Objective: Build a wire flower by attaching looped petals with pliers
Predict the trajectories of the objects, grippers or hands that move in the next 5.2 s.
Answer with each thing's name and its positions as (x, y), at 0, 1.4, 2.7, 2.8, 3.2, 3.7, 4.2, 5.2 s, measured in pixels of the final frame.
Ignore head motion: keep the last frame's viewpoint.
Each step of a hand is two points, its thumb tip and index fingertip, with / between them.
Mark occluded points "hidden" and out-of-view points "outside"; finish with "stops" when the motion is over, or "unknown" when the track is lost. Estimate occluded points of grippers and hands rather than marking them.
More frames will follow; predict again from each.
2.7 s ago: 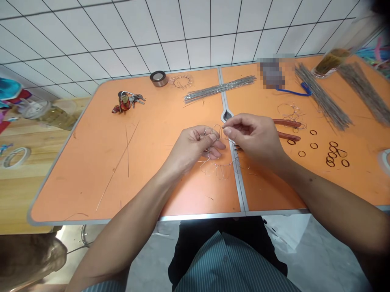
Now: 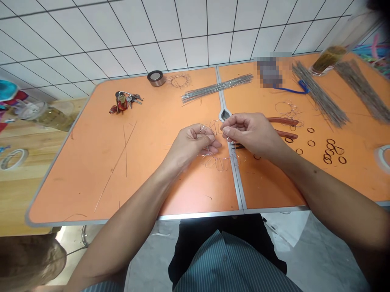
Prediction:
looped wire flower: (216, 140) (153, 120) (207, 134) (205, 136) (197, 137) (199, 138) (191, 135) (187, 133)
yellow-handled pliers: (240, 146) (240, 146) (240, 146) (240, 146) (240, 146) (259, 144) (229, 119) (220, 135)
left hand: (220, 137)/(213, 138) (139, 91)/(137, 100) (210, 121)/(209, 126) (214, 124)/(209, 128) (196, 121)/(195, 119) (201, 127)/(201, 126) (207, 121)/(205, 125) (210, 119)/(206, 124)
right hand: (223, 132)/(224, 133) (185, 138)/(180, 139) (217, 136)/(211, 129) (217, 137)/(209, 132) (266, 121)/(264, 118) (262, 140)/(256, 143) (244, 125)/(241, 126) (217, 142)/(212, 139)

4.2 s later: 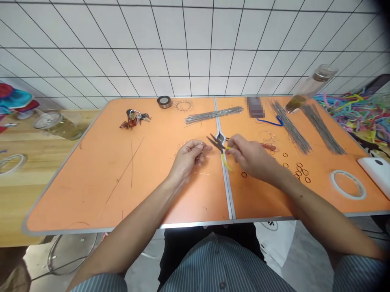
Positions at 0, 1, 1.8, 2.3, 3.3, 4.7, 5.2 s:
yellow-handled pliers: (223, 149) (215, 159) (222, 152) stops
right hand: (234, 149)/(232, 149) (212, 160)/(208, 158) (220, 153)/(228, 162) stops

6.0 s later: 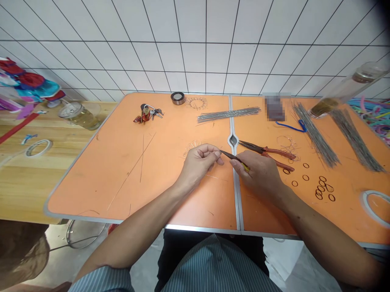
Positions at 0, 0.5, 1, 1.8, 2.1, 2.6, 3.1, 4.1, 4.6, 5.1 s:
left hand: (223, 152)/(220, 156) (222, 151)/(219, 155) (223, 150)/(220, 155) (223, 151)/(220, 157) (222, 151)/(220, 156) (222, 151)/(220, 155) (222, 151)/(221, 156) (226, 155)/(221, 155) (219, 144)/(213, 145) (223, 147)/(216, 149)
right hand: (233, 159)/(239, 168) (236, 156)/(240, 162) (233, 158)/(238, 163) (233, 159)/(241, 169) (233, 160)/(239, 168) (233, 159)/(240, 169) (234, 160)/(244, 172) (230, 161)/(237, 181) (228, 160)/(232, 170) (225, 162)/(228, 170)

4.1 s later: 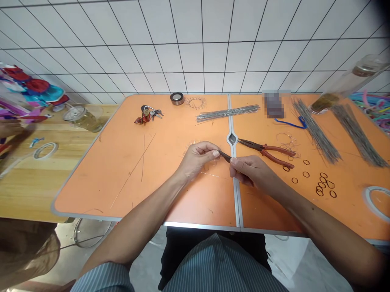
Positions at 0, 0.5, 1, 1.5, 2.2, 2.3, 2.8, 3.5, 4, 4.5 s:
left hand: (224, 152)/(219, 154) (217, 142)/(211, 143) (220, 145)/(215, 147) (221, 147)/(220, 149) (223, 151)/(222, 153) stops
right hand: (228, 158)/(235, 179) (226, 158)/(231, 167) (223, 160)/(227, 168) (225, 159)/(232, 173) (227, 160)/(233, 173) stops

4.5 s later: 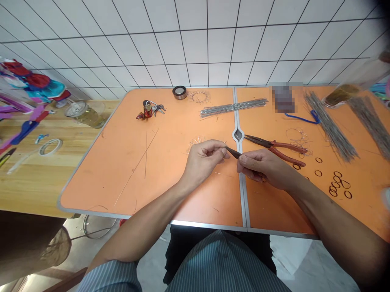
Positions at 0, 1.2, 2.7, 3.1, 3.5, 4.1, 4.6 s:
left hand: (229, 149)/(229, 152) (227, 150)/(228, 151) (222, 151)/(224, 156) (225, 146)/(222, 149) (225, 146)/(222, 149) (228, 148)/(226, 153) (235, 152)/(228, 157)
right hand: (237, 159)/(241, 174) (235, 157)/(239, 174) (234, 158)/(251, 171) (235, 155)/(249, 167) (236, 154)/(250, 166) (237, 152)/(240, 153) (238, 155)/(241, 155)

